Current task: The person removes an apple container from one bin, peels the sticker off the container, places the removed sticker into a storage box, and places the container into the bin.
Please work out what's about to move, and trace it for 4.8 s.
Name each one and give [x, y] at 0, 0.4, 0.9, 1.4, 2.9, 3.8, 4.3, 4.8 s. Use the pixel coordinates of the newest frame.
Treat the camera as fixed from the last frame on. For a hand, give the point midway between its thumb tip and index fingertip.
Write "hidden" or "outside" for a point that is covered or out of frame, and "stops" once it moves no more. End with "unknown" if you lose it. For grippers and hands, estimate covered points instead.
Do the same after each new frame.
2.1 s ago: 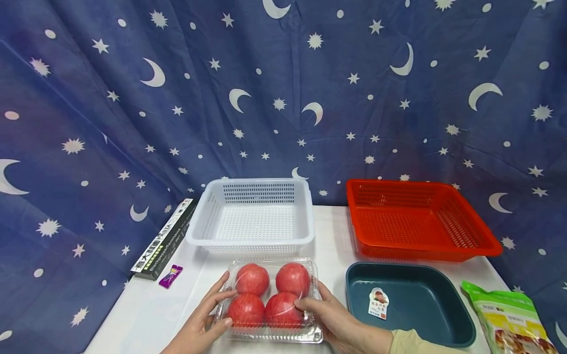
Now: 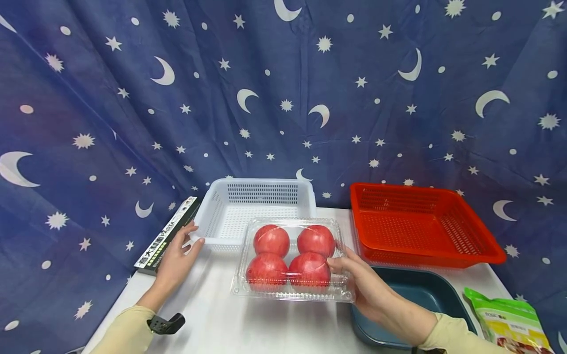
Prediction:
clear plastic container of red fruit: [291, 259] [293, 240] [290, 222] [281, 208] [260, 209] [257, 213] stops
right hand: [330, 251] [328, 235] [321, 217] [311, 202] [278, 200] [273, 205] [277, 211] [279, 214]

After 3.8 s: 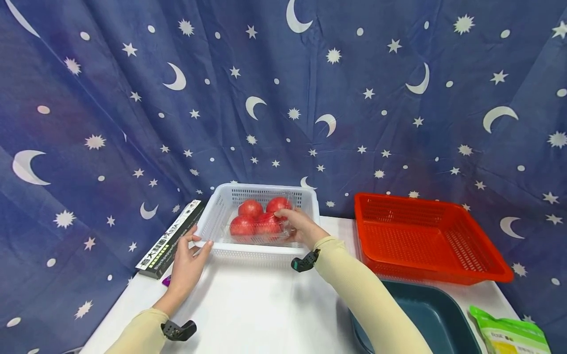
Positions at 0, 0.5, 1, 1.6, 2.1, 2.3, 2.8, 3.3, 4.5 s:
right hand: [277, 211] [281, 218] [283, 221] [284, 221] [285, 222] [285, 222] [283, 217] [285, 213] unknown

